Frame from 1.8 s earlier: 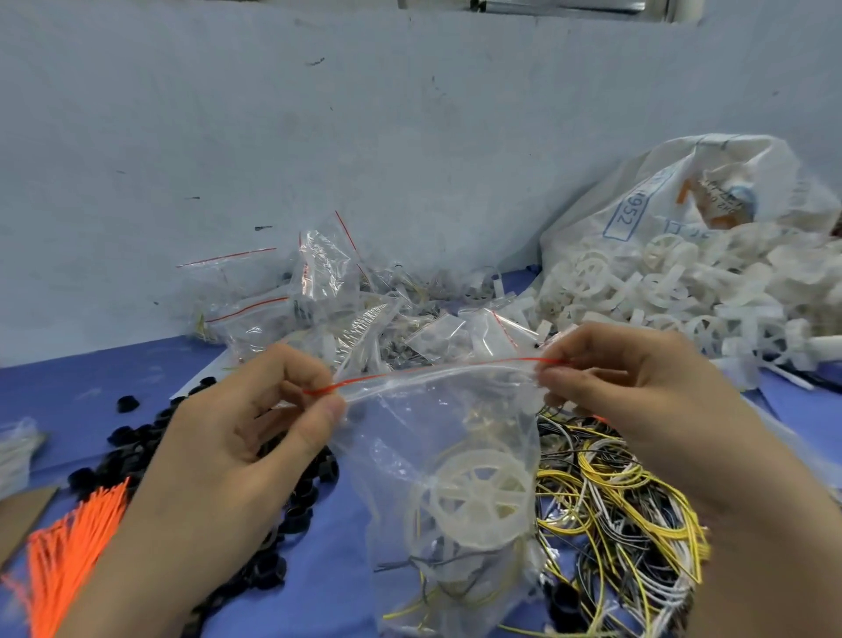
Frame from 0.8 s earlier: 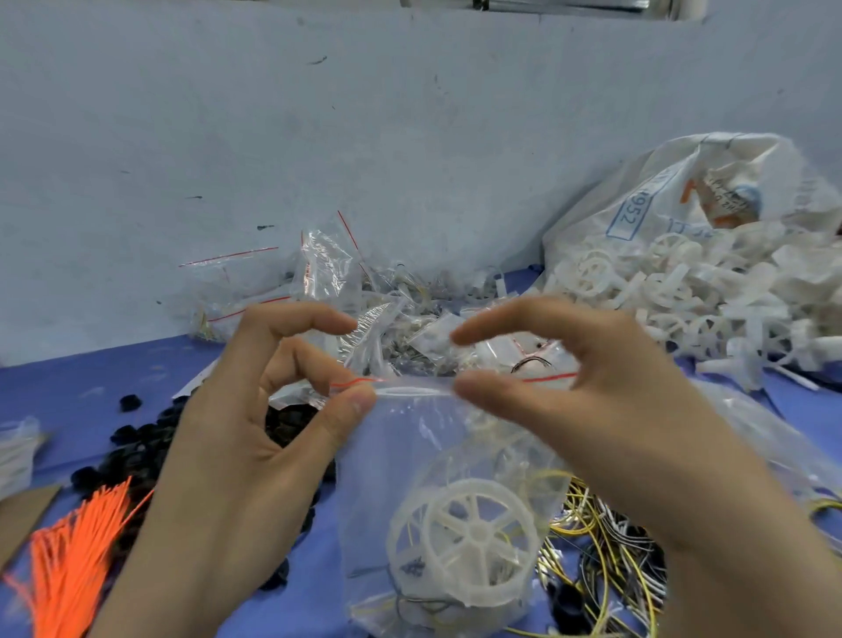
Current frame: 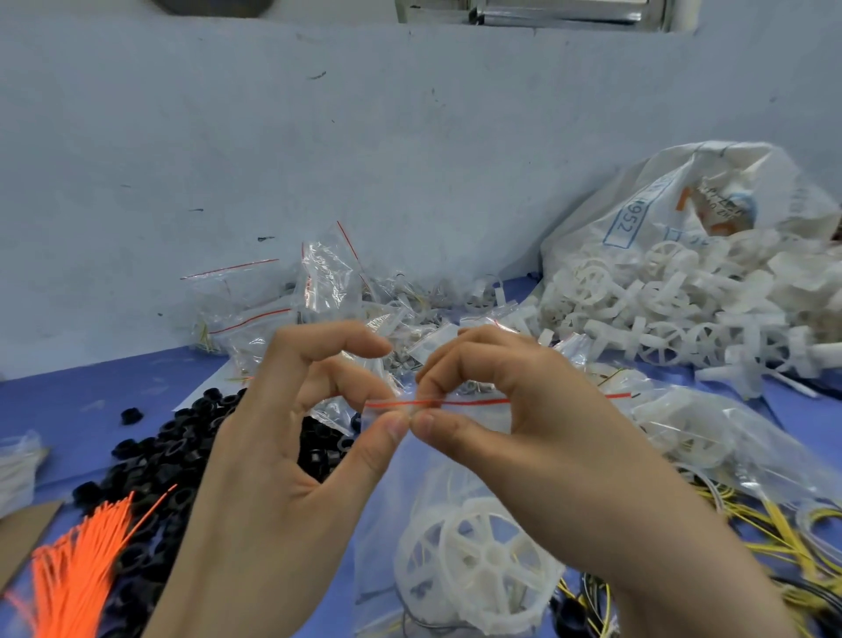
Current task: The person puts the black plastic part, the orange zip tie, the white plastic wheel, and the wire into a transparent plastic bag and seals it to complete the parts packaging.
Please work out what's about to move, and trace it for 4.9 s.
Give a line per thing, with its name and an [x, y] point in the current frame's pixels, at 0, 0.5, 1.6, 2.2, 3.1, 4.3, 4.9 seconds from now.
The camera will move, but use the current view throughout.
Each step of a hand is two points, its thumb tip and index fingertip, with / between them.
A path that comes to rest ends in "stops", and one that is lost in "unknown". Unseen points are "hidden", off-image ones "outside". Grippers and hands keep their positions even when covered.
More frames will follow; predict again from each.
clear zip bag of packed parts: [460, 520] [461, 515] [458, 531] [462, 537] [456, 531] [434, 515] [420, 520]
left hand: [408, 422]/[385, 345] [432, 418]/[424, 396] [433, 427]/[435, 430] [439, 433]/[427, 445] [417, 434]/[397, 441] [338, 409]/[337, 428] [292, 421]/[289, 407]
right hand: [383, 414]/[409, 429] [409, 414]/[424, 427] [419, 443]/[418, 447] [448, 439]/[453, 443] [495, 439]/[505, 434] [509, 408]/[546, 406] [472, 423]/[490, 433]

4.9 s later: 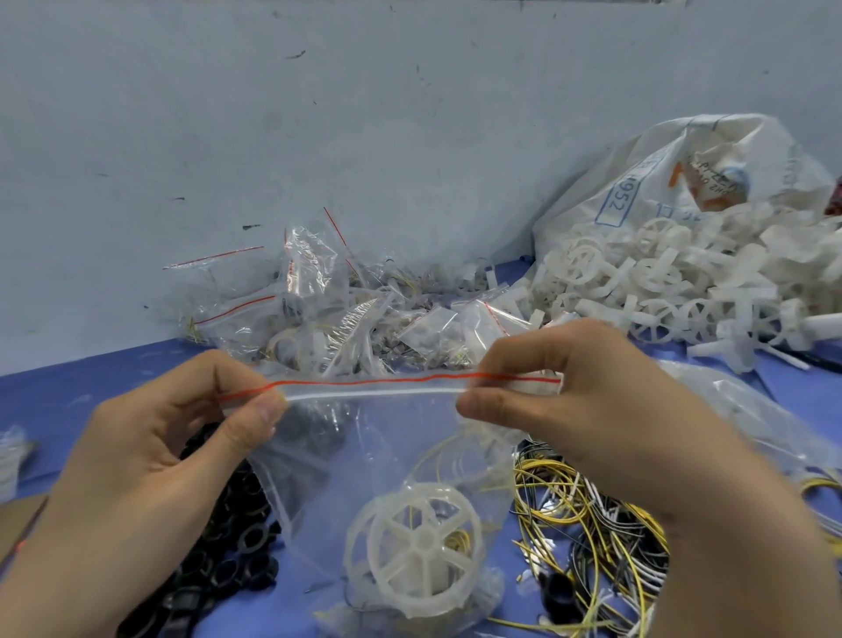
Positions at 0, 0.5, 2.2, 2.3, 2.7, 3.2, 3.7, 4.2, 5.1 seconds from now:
clear zip bag of packed parts: [395, 500] [401, 509] [430, 501] [441, 495] [427, 510] [415, 445] [390, 292] stops
clear zip bag with red strip: hidden hidden hidden hidden hidden hidden outside outside [461, 375]
left hand: [258, 402]/[261, 390] [329, 415]/[340, 413] [305, 409]/[298, 417] [339, 444]/[332, 463] [327, 438]/[334, 458] [137, 468]/[141, 477] [74, 489]/[80, 497] outside [382, 375]/[339, 326]
right hand: [445, 398]/[465, 408] [418, 400]/[429, 414] [487, 334]/[510, 390] [468, 361]/[470, 416] [440, 513]/[401, 464] [400, 409]/[369, 407] [409, 306]/[364, 349] [412, 321]/[380, 328] unknown

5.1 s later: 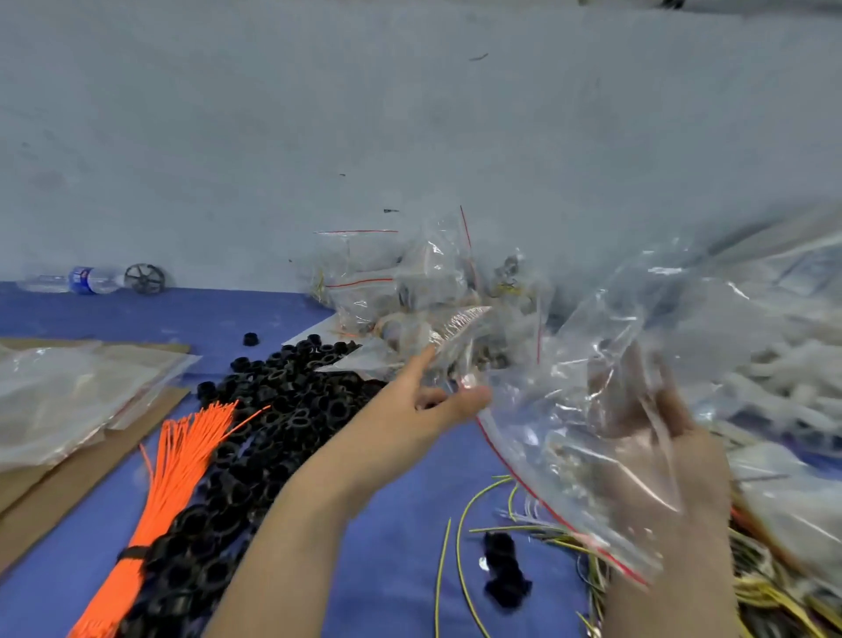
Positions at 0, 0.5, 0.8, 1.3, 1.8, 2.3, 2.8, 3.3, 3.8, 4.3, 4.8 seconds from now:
clear zip bag with red strip: [599, 421] [588, 388] [550, 377] [259, 307] [408, 369] [437, 377] [421, 360] [414, 362] [416, 351] [431, 353] [437, 349]
black plastic ring part: hidden hidden hidden [365, 480] [464, 357] [440, 407] hidden hidden hidden hidden hidden
left hand: [500, 389]/[463, 326] [495, 403]/[509, 383] [491, 385]/[512, 377] [245, 322]/[219, 213] [405, 378]/[449, 323] [400, 373]/[452, 305] [372, 360]/[411, 287] [367, 359]/[413, 285] [370, 347]/[412, 276] [385, 338]/[430, 259] [379, 345]/[424, 252]

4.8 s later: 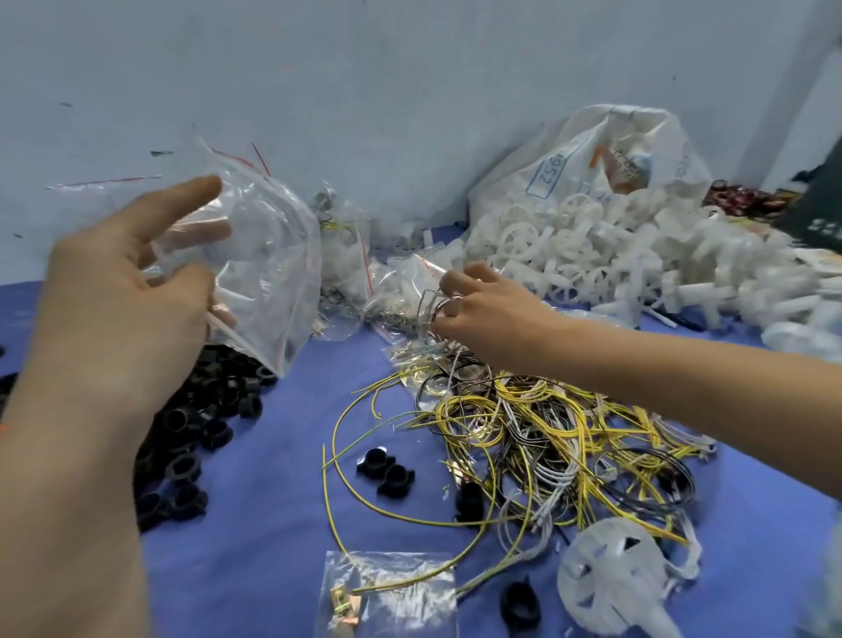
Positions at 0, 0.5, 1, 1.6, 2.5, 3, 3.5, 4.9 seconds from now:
clear zip bag with red strip: [257, 257] [262, 262] [275, 272] [300, 284] [321, 298] [336, 304] [351, 309] [393, 348]
bundle of yellow, black and white wires: hidden hidden hidden hidden hidden hidden [535, 378] [585, 214]
clear bag with orange coil: [592, 322] [592, 322] [592, 322] [592, 322] [627, 314] [639, 311] stops
left hand: [189, 279]/[212, 162] [195, 279]/[221, 165] [209, 287]/[238, 171] [235, 293]/[267, 188] [271, 287]/[293, 204] unknown
right hand: [457, 330]/[437, 325] [525, 313]/[507, 297] [480, 358]/[489, 351] [541, 269]/[533, 256] [551, 319]/[551, 307] [576, 355]/[558, 342] [527, 396]/[515, 380] [568, 153]/[611, 186]

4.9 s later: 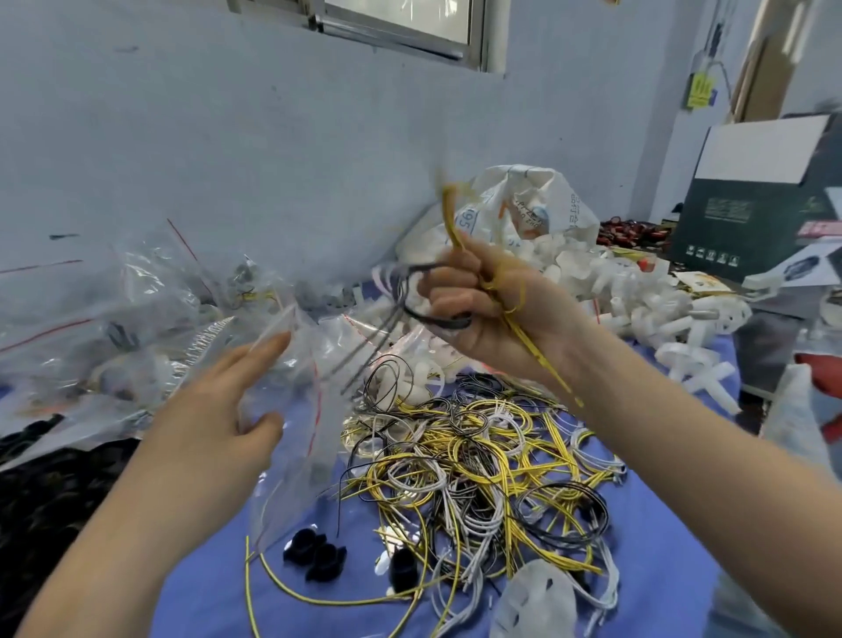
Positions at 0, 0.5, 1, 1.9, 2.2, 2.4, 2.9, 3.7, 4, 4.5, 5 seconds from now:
clear zip bag with red strip: [300, 428] [329, 424] [365, 419] [131, 529] [136, 524] [141, 521] [175, 461] [168, 463] [172, 456] [301, 435] [307, 446]
black plastic ring part: hidden hidden hidden [298, 506] [294, 509] [296, 510] [297, 499] [270, 500] [264, 506] hidden hidden
bundle of yellow, black and white wires: [454, 289] [294, 426] [362, 449] [255, 508] [251, 511] [256, 509] [255, 490] [229, 490] [229, 493] [284, 499] [294, 502]
small zip bag of metal clips: hidden hidden hidden hidden hidden hidden hidden [331, 366] [330, 335] [271, 261] [291, 358]
white plastic wheel: hidden hidden hidden hidden hidden [420, 376] [420, 376] [349, 387] [353, 338] [360, 274] [337, 379]
right hand: [432, 239]/[469, 266] [302, 357]/[311, 408] [319, 403]/[311, 402] [462, 520]/[434, 459] [439, 462]/[431, 450] [443, 354]/[442, 349] [428, 382]/[435, 370] [338, 372]/[336, 376] [373, 324]/[355, 317] [355, 249]/[329, 237] [348, 352]/[314, 371]

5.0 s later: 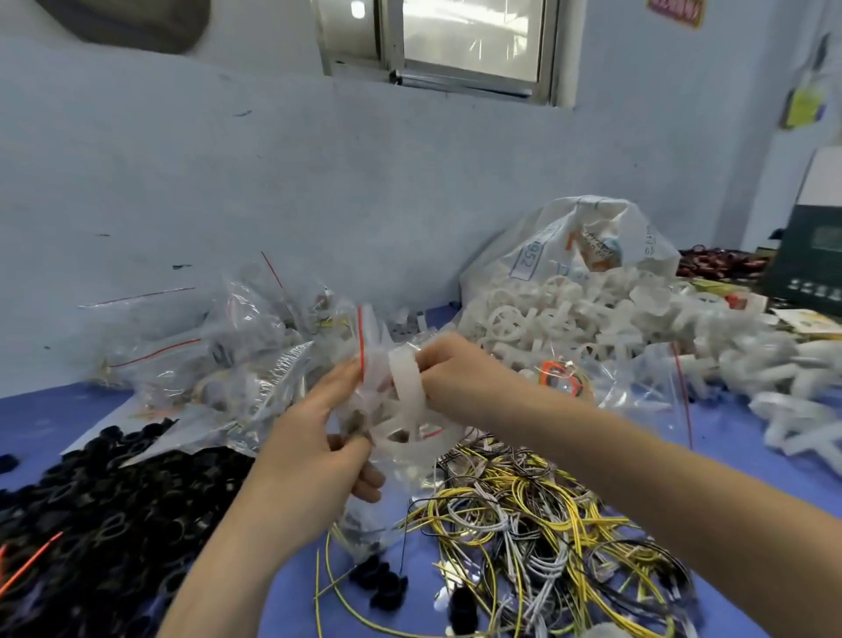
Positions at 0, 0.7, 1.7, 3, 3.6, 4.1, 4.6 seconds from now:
clear zip bag with red strip: [382, 474] [362, 441] [372, 450] [356, 488] [385, 470] [348, 493] [381, 493]
bundle of yellow, black and white wires: [368, 526] [356, 531] [356, 531] [341, 552] [383, 513] [337, 567] [354, 568]
small zip bag of metal clips: [368, 388] [363, 518] [356, 524] [346, 554] [392, 515] hidden hidden
white plastic wheel: [413, 414] [530, 383] [434, 282] [370, 445] [388, 470] [345, 522] [378, 518]
white plastic wheel with stem: hidden hidden [494, 258] [349, 410] [392, 454] [354, 501] [392, 491]
left hand: [361, 436]/[384, 349] [296, 419]/[323, 334] [309, 415]/[335, 343] [310, 431]/[358, 370] [329, 423]/[346, 330] [325, 402]/[340, 322] [355, 412]/[376, 326]
right hand: [420, 386]/[388, 401] [530, 371]/[530, 376] [483, 249]/[468, 242] [361, 379]/[379, 396] [341, 410]/[359, 422] [322, 403]/[335, 400] [357, 407]/[347, 376]

